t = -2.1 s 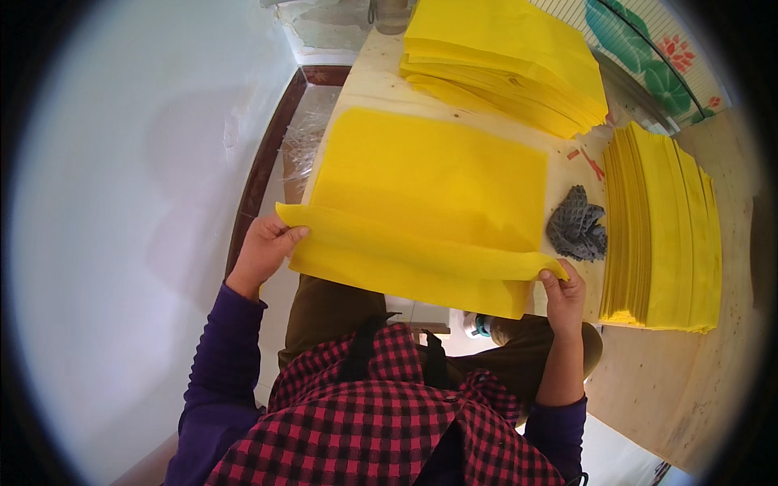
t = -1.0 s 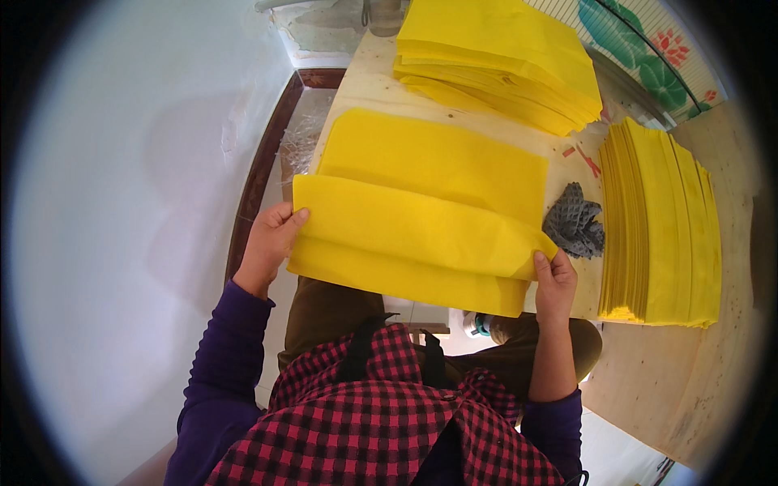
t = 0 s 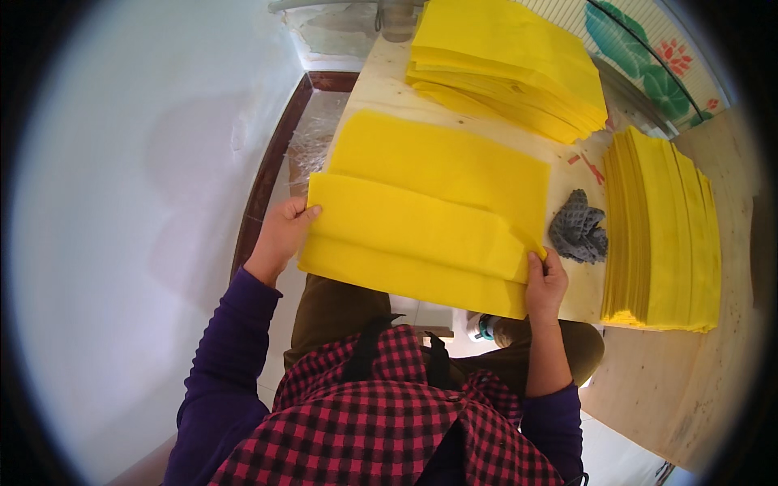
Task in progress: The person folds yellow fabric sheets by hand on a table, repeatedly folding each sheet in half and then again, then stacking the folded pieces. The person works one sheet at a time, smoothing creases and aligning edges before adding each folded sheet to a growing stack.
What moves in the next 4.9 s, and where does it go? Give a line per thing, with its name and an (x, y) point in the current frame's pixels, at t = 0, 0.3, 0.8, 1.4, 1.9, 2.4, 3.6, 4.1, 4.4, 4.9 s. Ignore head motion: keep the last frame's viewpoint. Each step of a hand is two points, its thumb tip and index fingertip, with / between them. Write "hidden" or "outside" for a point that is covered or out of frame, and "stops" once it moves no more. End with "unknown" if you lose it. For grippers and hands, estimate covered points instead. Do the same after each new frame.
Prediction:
left hand: (319, 208)/(322, 214) (318, 215)/(318, 225) (319, 215)/(320, 219) (322, 215)/(320, 220) (323, 216)/(320, 218) (329, 216)/(320, 215) (321, 212)/(318, 211) (504, 299)/(507, 250) (425, 250)/(409, 205) (388, 232)/(378, 188)
right hand: (530, 254)/(532, 247) (532, 254)/(534, 247) (530, 253)/(540, 240) (526, 255)/(541, 239) (527, 255)/(542, 239) (545, 247)/(562, 229) (481, 263)/(523, 238) (484, 262)/(524, 236) (487, 262)/(526, 237) (461, 252)/(497, 219)

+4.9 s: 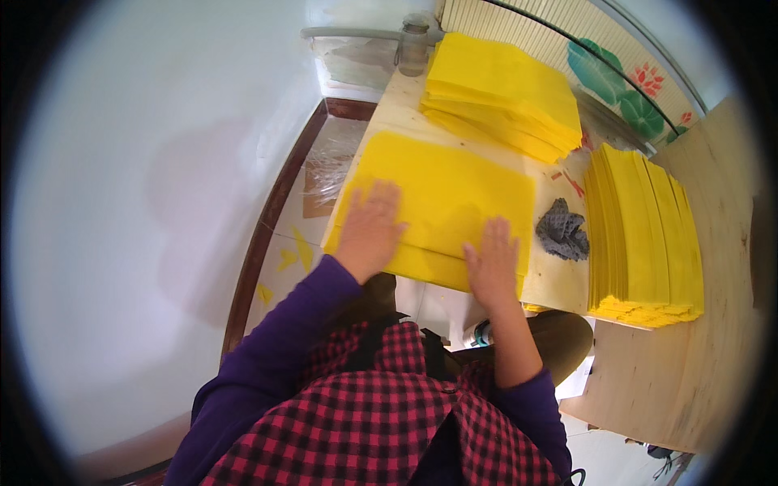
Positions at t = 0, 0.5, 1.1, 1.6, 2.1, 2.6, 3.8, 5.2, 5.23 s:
left hand: (401, 229)/(395, 191) (370, 225)/(359, 193) (330, 231)/(344, 233) (328, 211)/(340, 210) (346, 181)/(351, 182) (368, 158)/(371, 156) (355, 177)/(361, 170) (358, 178)/(366, 165) (358, 178)/(366, 165)
right hand: (462, 247)/(491, 222) (488, 267)/(516, 244) (533, 278)/(513, 278) (525, 268)/(519, 276) (534, 250)/(528, 259) (530, 206)/(530, 211) (525, 231)/(526, 226) stops

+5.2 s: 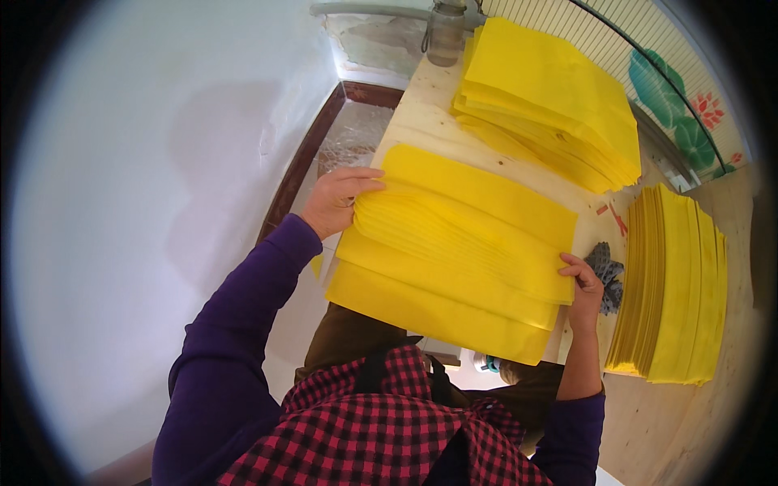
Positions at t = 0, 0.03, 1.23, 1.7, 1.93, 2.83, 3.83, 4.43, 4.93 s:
left hand: (370, 199)/(380, 185) (370, 199)/(380, 186) (359, 194)/(372, 190) (353, 197)/(370, 193) (356, 197)/(370, 193) (378, 194)/(393, 171) (436, 229)/(419, 187) unknown
right hand: (565, 272)/(562, 272) (564, 272)/(562, 272) (570, 275)/(561, 276) (547, 266)/(550, 245) (467, 266)/(493, 226) (485, 265)/(518, 232) (520, 264)/(554, 246) (487, 258)/(527, 233) unknown

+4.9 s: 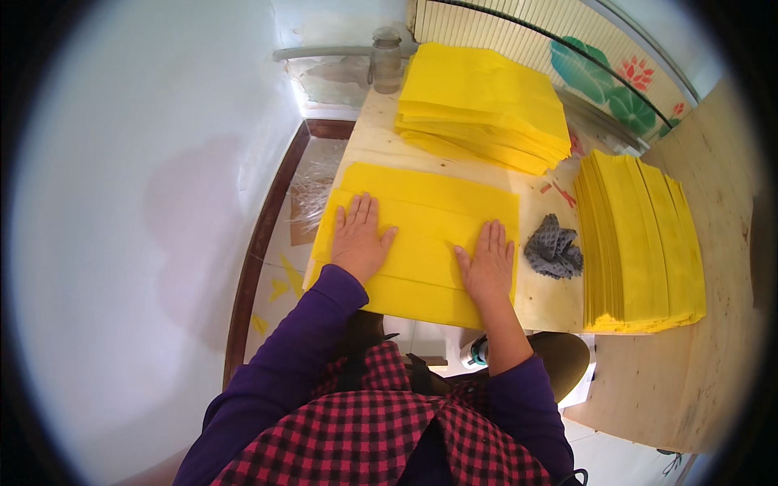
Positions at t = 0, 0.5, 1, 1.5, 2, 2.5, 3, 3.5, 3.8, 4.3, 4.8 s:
yellow fabric sheets (one bunch): (421, 244) (421, 244) (424, 245) (422, 243) (416, 238) (424, 240) (419, 234) (423, 238) (435, 249) (487, 305) (547, 284)
left hand: (391, 228)/(371, 199) (390, 230)/(370, 200) (389, 226)/(365, 196) (430, 234)/(412, 201) (357, 211)/(332, 183) (360, 225)/(337, 200) (292, 246)/(277, 228) (320, 265)/(322, 246) (390, 300)/(409, 302) (426, 264)/(444, 256) (502, 248)/(519, 238)

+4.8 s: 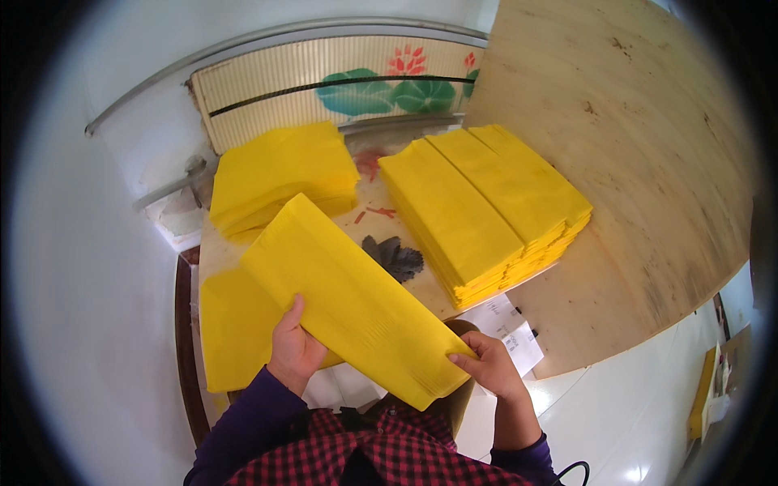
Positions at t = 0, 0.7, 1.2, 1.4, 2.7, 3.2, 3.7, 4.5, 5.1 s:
yellow fabric sheets (one bunch): (356, 300) (407, 262) (449, 213) (452, 217) (458, 215) (457, 212) (457, 210) (449, 215) (446, 207)
left hand: (297, 294)/(314, 278) (357, 240)/(375, 230) (403, 171)/(411, 172) (408, 170)/(414, 172) (395, 162)/(380, 160) (396, 162)/(384, 159) (399, 164)/(390, 161) (403, 170)/(393, 164) (347, 192)/(344, 175)
right hand: (449, 357)/(452, 350) (497, 329)/(499, 323) (514, 260)/(522, 247) (512, 250)/(521, 237) (517, 264)/(547, 242) (517, 263)/(546, 243) (506, 258)/(539, 236) (491, 259)/(508, 241) (455, 306)/(456, 301)

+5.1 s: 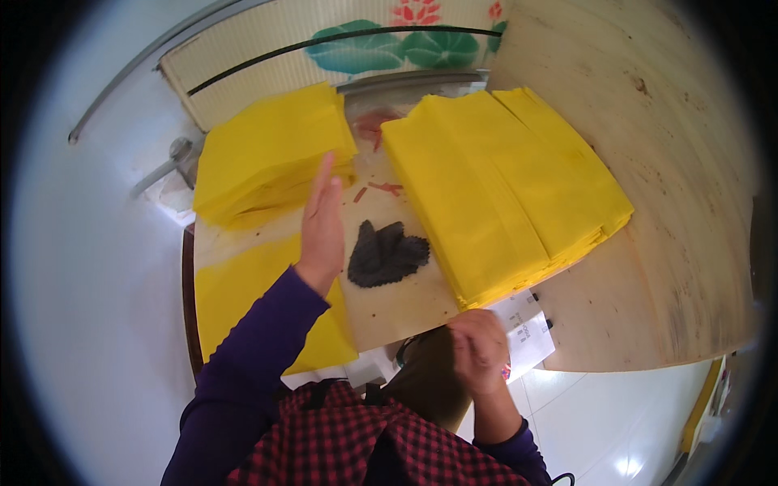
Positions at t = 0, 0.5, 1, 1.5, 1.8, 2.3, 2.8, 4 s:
left hand: (330, 182)/(329, 157) (241, 368)/(231, 344) (274, 404)/(277, 387) (305, 404)/(314, 397) (280, 413)/(288, 407) unknown
right hand: (455, 326)/(456, 324) (388, 270)/(392, 265) (413, 272)/(412, 260) (407, 305)/(407, 305) (404, 303)/(403, 302) (404, 292)/(401, 293) (402, 296)/(401, 295) (388, 316)/(386, 312)

